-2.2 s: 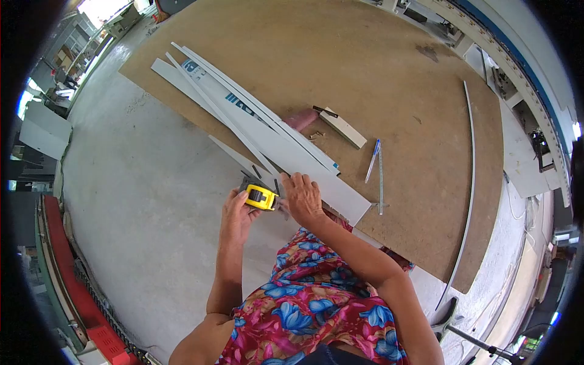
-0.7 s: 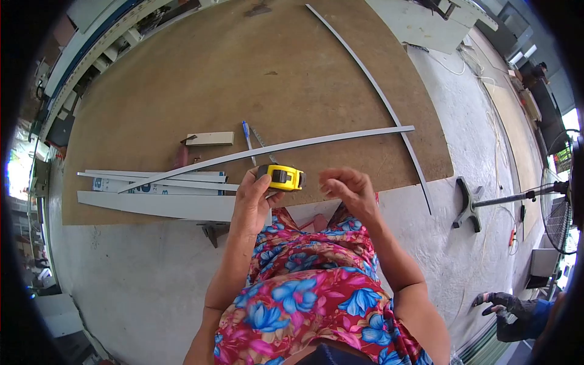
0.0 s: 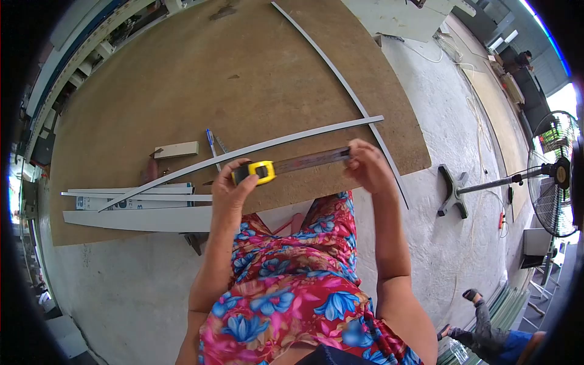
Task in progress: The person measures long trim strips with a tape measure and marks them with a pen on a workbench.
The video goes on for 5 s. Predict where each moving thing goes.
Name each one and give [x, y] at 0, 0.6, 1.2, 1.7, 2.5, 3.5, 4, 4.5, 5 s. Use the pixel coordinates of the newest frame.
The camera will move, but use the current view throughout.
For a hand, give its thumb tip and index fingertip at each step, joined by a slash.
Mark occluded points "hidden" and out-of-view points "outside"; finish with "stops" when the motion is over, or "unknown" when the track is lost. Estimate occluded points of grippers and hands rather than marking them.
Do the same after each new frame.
yellow and black tape measure: [258, 172] [231, 179] [231, 166] [230, 153] [233, 156] [235, 157] [230, 156] [232, 155] [224, 154]
long thin white trim strip: [242, 152] [242, 152] [242, 152] [201, 167] [205, 166] [210, 163] [210, 164] [206, 165] [205, 164]
left hand: [255, 176]/[250, 163] [231, 179]/[222, 171] [229, 166]/[218, 160] [227, 151]/[215, 149] [231, 155]/[217, 151] [231, 160]/[213, 150] [231, 155]/[216, 149] [229, 153]/[215, 154] [229, 153]/[214, 155]
right hand: [355, 151]/[352, 150] [399, 117]/[396, 119] [388, 116]/[386, 115] [388, 117]/[386, 116] [385, 118]/[384, 116] [386, 118]/[383, 117] [385, 115]/[383, 117] [385, 116]/[383, 116] [388, 107]/[392, 104]

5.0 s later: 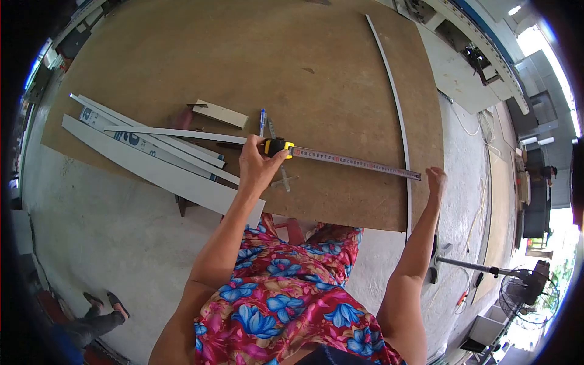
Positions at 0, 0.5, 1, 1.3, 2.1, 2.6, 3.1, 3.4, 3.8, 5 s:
blue and white pen: [262, 126] [262, 126] [267, 125] [254, 88] [327, 115] [296, 114] [257, 107] [299, 106] [447, 164] [428, 196]
long thin white trim strip: [242, 141] [249, 143] [260, 144] [261, 143] [252, 146] [252, 149] [266, 149] [263, 147] [243, 144] [237, 138]
right hand: [426, 168]/[430, 167] [278, 110]/[287, 106] [259, 109]/[272, 104] [263, 70]/[266, 73] [346, 109]/[343, 109] [309, 101]/[310, 103] [267, 95]/[268, 95] [317, 95]/[316, 97] [440, 159]/[437, 156] [427, 173]/[426, 181]

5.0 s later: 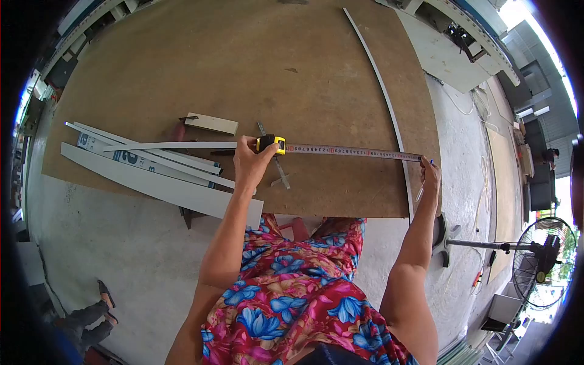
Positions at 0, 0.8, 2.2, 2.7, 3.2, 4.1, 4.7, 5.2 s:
yellow and black tape measure: [271, 144] [223, 125] [128, 145] [106, 149] [107, 146] [242, 171] [225, 193] [220, 198]
blue and white pen: [426, 179] [396, 184] [235, 134] [289, 136] [288, 138] [295, 181] [352, 154] [404, 156]
long thin white trim strip: [233, 145] [249, 144] [249, 144] [249, 144] [249, 144] [249, 144] [261, 138] [347, 61]
left hand: [275, 145]/[257, 143] [219, 122]/[208, 123] [124, 141]/[126, 144] [104, 143]/[106, 150] [105, 142]/[106, 150] [234, 170]/[225, 157] [210, 191]/[208, 180] [204, 197]/[204, 188]
right hand: [423, 155]/[423, 164] [391, 155]/[389, 158] [223, 137]/[232, 144] [278, 135]/[285, 144] [277, 139]/[289, 148] [280, 184]/[285, 186] [333, 153]/[336, 143] [398, 150]/[403, 145]

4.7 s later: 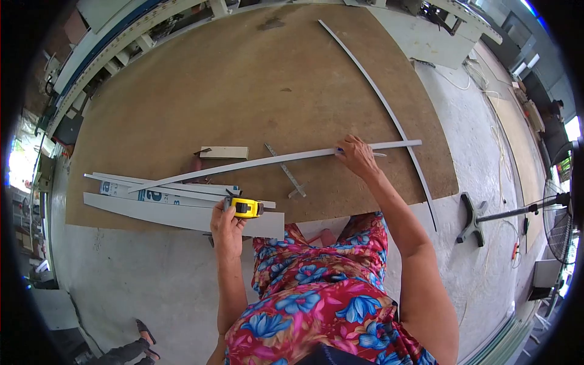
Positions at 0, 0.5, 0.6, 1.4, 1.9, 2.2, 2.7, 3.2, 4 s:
yellow and black tape measure: [245, 208] [241, 213] [237, 214] [200, 229] [199, 235] [206, 227] [218, 204] [283, 179] [345, 169]
blue and white pen: [356, 152] [403, 141] [415, 144] [283, 194] [283, 183] [335, 153] [298, 162] [382, 169] [375, 190]
long thin white trim strip: [274, 160] [333, 69] [354, 69] [393, 117] stops
long thin white trim strip: [173, 192] [173, 192] [173, 192] [167, 196] [163, 192] [174, 176] [177, 173] [235, 169] [259, 169]
left hand: [231, 207]/[228, 200] [226, 214]/[225, 207] [221, 215]/[221, 208] [185, 234]/[188, 227] [186, 239]/[189, 233] [191, 232]/[194, 225] [203, 210]/[211, 203] [268, 181]/[274, 178] [344, 168]/[336, 165]
right hand: [339, 155]/[339, 146] [396, 137]/[400, 131] [406, 139]/[411, 135] [258, 202]/[260, 194] [260, 190]/[263, 182] [311, 158]/[314, 150] [278, 169]/[277, 160] [363, 163]/[361, 155] [361, 170]/[357, 171]

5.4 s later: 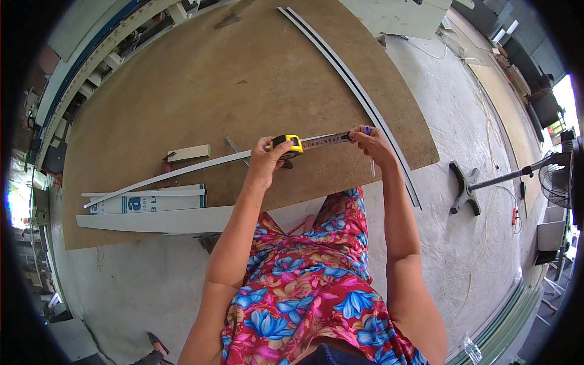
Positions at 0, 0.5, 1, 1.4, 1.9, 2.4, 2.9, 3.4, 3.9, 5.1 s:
yellow and black tape measure: [287, 145] [240, 152] [240, 149] stops
blue and white pen: [370, 152] [358, 147] [350, 128] [350, 128] [308, 148] [266, 171] [266, 169] [264, 176] [322, 135] [268, 166]
long thin white trim strip: [222, 160] [204, 165] stops
left hand: [290, 141]/[280, 140] [240, 148]/[231, 150] [240, 145]/[230, 146] [242, 143]/[232, 147] [241, 143]/[232, 147] [241, 141]/[232, 147] [240, 140]/[232, 146] [241, 140]/[232, 146] [241, 144]/[232, 148] [243, 139]/[233, 146]
right hand: [352, 133]/[353, 139] [337, 132]/[343, 138] [337, 133]/[343, 138] [337, 134]/[342, 132] [320, 127]/[312, 133] [268, 178]/[263, 171] [268, 178]/[263, 169] [268, 180]/[266, 174] [330, 131]/[324, 132] [268, 165]/[265, 162]

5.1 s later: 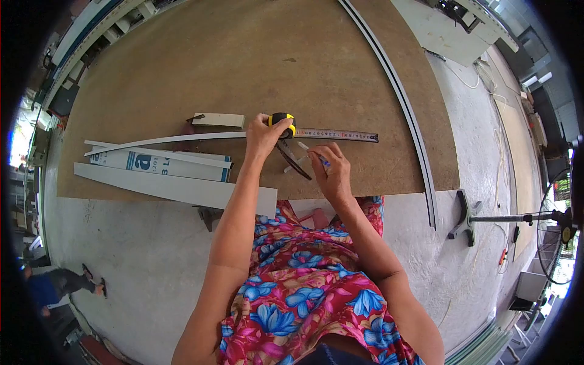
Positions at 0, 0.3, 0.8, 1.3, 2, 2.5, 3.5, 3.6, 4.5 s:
yellow and black tape measure: [283, 125] [281, 124] [282, 124] [280, 125] [195, 133] [212, 128] stops
blue and white pen: [315, 155] [390, 147] [391, 162] [391, 159] [416, 161] [428, 158] [243, 162] [238, 160] [230, 154]
left hand: [290, 120]/[273, 123] [288, 119]/[273, 125] [287, 120]/[272, 122] [285, 120]/[273, 125] [191, 128]/[189, 130] [208, 122]/[206, 126] stops
right hand: [315, 155]/[313, 151] [377, 136]/[373, 135] [379, 136]/[377, 142] [377, 136]/[378, 143] [409, 136]/[408, 141] [420, 133]/[420, 141] [244, 171]/[239, 159] [242, 170]/[233, 158] [234, 164]/[225, 151]

